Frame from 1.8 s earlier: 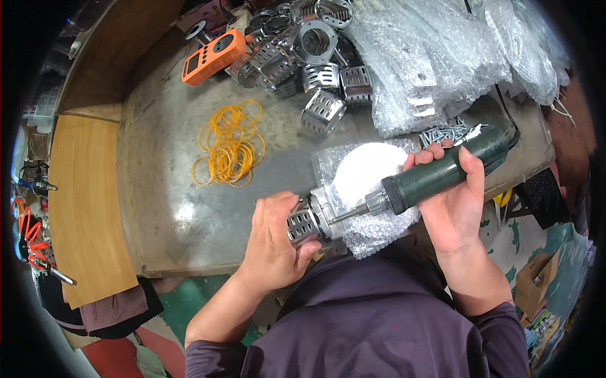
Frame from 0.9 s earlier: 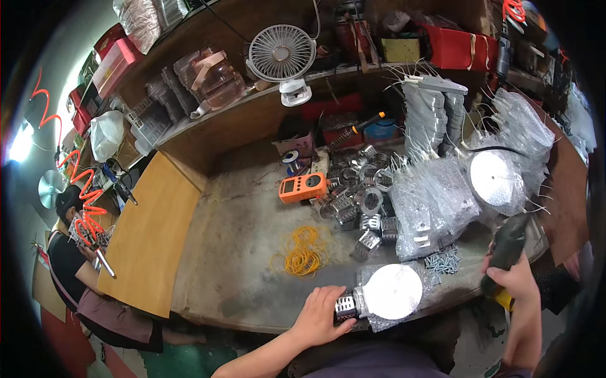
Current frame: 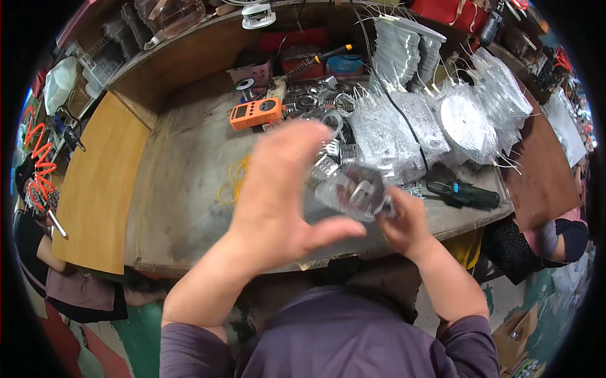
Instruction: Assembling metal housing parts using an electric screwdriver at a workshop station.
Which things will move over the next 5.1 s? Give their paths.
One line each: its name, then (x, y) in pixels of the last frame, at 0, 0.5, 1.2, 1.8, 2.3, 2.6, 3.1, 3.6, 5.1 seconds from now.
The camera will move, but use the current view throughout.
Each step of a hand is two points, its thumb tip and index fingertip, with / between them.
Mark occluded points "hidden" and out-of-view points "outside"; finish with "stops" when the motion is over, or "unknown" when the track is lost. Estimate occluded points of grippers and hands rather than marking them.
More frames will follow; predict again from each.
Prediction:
bubble-wrapped disc with fitted metal housing: (358, 194) (338, 180) (318, 189) (292, 190) (313, 251) (292, 241) (279, 209) (276, 226) (274, 198)
yellow rubber band: hidden hidden hidden hidden hidden (225, 193) (334, 169) (314, 189) (249, 210)
left hand: (344, 217)/(315, 139) (310, 191)/(317, 173) (301, 176)/(307, 180) (278, 180)/(290, 165) (301, 263)/(293, 233) (290, 256)/(281, 224) (278, 226)/(269, 188) (276, 188)/(286, 184) (280, 220)/(260, 162)
right hand: (375, 218)/(373, 191) (363, 170)/(357, 142) (328, 200)/(326, 135) (301, 183)/(303, 135) (276, 178)/(275, 179) (236, 203)/(236, 198) (333, 187)/(318, 166) (307, 234)/(288, 170) (300, 223)/(293, 168)

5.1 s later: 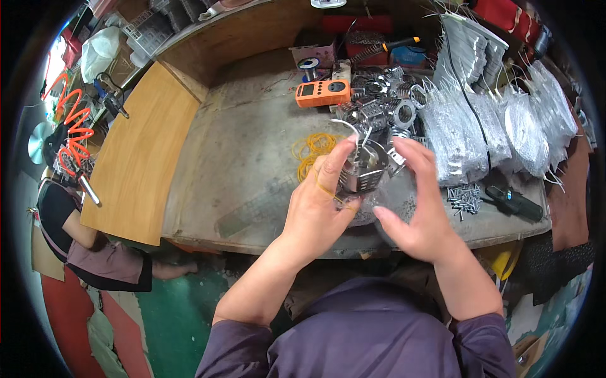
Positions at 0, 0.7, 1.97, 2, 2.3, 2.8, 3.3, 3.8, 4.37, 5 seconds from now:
bubble-wrapped disc with fitted metal housing: (360, 181) (358, 188) (213, 149) stops
bubble-wrapped disc with white wires: (526, 133) (526, 133) (513, 127) (512, 128) (515, 130) (514, 128) (518, 130) (455, 174) (399, 199) (391, 216)
left hand: (355, 205)/(348, 141) (355, 208)/(350, 169) (252, 162)/(256, 144) (258, 166)/(263, 148) (283, 173)/(290, 157) (307, 185)/(314, 170) (352, 187)/(363, 172) (449, 157)/(445, 120) (393, 216)/(387, 168) (377, 238)/(359, 220)
right hand: (382, 210)/(392, 153) (422, 160)/(415, 161) (530, 132)/(538, 135) (530, 133)/(538, 137) (538, 144)/(543, 148) (535, 147)/(538, 153) (534, 106)/(536, 88) (468, 127)/(452, 94) (405, 217)/(406, 192) (402, 190)/(395, 179)

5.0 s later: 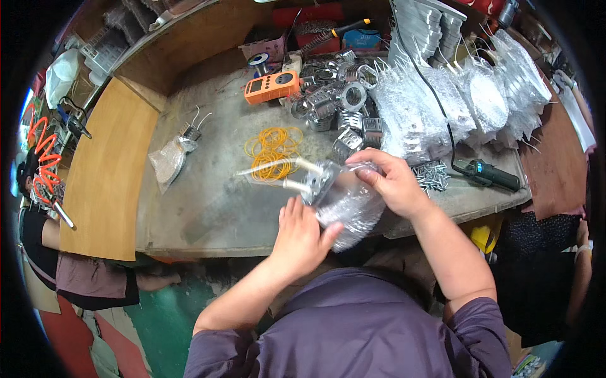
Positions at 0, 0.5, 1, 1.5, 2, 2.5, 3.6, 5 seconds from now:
bubble-wrapped disc with white wires: (348, 203) (363, 197) (363, 197) (363, 197) (363, 197) (363, 197) (360, 206) (379, 200)
slotted metal housing: (348, 144) (345, 148) (251, 210) (254, 225) (272, 216) (272, 215) (306, 217) (318, 226)
left hand: (338, 227)/(318, 210) (352, 262)/(352, 252) (267, 221)/(252, 170) (267, 241)/(246, 209) (283, 234)/(267, 199) (268, 226)/(269, 201) (298, 237)/(309, 193) (332, 248)/(326, 196)
right hand: (358, 175)/(349, 164) (360, 150)/(338, 140) (277, 205)/(235, 186) (287, 212)/(279, 204) (289, 217)/(290, 212) (293, 217)/(298, 213) (365, 246)/(356, 196) (345, 220)/(340, 200)

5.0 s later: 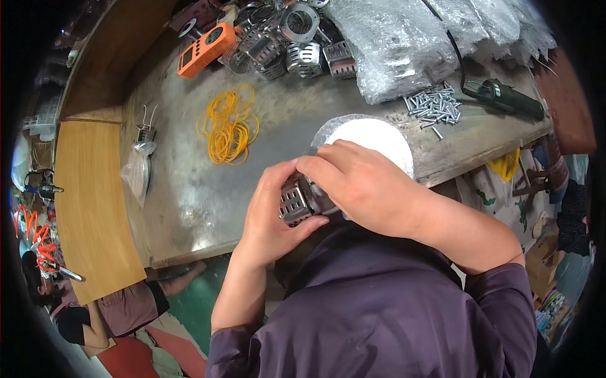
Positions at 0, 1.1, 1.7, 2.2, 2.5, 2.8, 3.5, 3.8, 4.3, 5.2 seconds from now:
dark green electric screwdriver: (508, 99) (508, 99) (508, 100) (553, 121) (461, 146) (427, 127) (421, 132) (419, 132) (427, 142) (549, 127)
bubble-wrapped disc with white wires: (367, 154) (364, 157) (364, 168) (367, 168) (359, 166) stops
right hand: (327, 190)/(311, 168) (331, 208)/(323, 189) (503, 118)/(505, 91) (540, 160)/(530, 103) (510, 145)/(479, 81) (462, 100)/(442, 89) (455, 104)/(437, 99) (453, 105)/(435, 100) (461, 118)/(441, 105) (523, 148)/(524, 97)

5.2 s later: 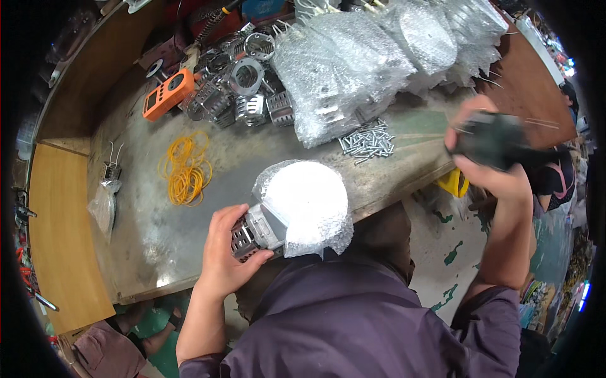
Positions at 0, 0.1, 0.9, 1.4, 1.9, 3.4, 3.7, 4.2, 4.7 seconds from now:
dark green electric screwdriver: (488, 140) (439, 128) (444, 125) stops
bubble-wrapped disc with white wires: (305, 205) (304, 204) (298, 175) (306, 201) (307, 202) (306, 203) (297, 182) (314, 185) (317, 196)
slotted metal housing: (243, 238) (244, 239) (234, 212) (244, 238) (247, 235) (248, 237) (245, 235) (267, 226) (268, 227)
left hand: (270, 253)/(247, 206) (268, 253)/(245, 205) (228, 227)/(241, 211) (259, 253)/(245, 224) (270, 246)/(244, 202) (276, 250)/(247, 202) (270, 248)/(243, 200) (286, 244)/(261, 199) (292, 242)/(266, 194)
right hand: (462, 165)/(460, 119) (459, 144)/(454, 113) (329, 190)/(316, 168) (371, 180)/(371, 165) (363, 173)/(357, 163) (347, 184)/(334, 166) (278, 231)/(260, 214) (302, 221)/(290, 213) (475, 134)/(477, 114)

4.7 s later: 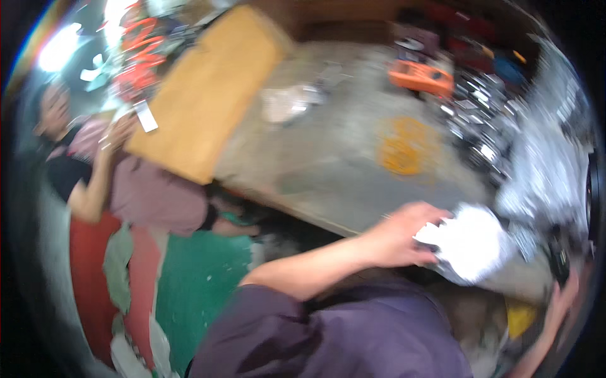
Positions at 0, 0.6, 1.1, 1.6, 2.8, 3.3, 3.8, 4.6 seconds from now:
dark green electric screwdriver: (559, 263) (577, 275) (536, 242) (536, 247) (517, 242) (514, 242) (525, 259) (521, 258)
left hand: (430, 261)/(448, 214) (425, 261)/(442, 212) (426, 259)/(437, 223) (439, 277)/(455, 248) (418, 256)/(442, 215) (420, 256)/(442, 211) (437, 251)/(447, 246) (435, 245)/(463, 228)
right hand: (562, 285)/(573, 270) (565, 298)/(576, 283) (559, 245)/(552, 219) (556, 253)/(549, 230) (537, 239)/(529, 230) (534, 238)/(526, 231) (542, 261)/(535, 246) (541, 257)/(533, 245)

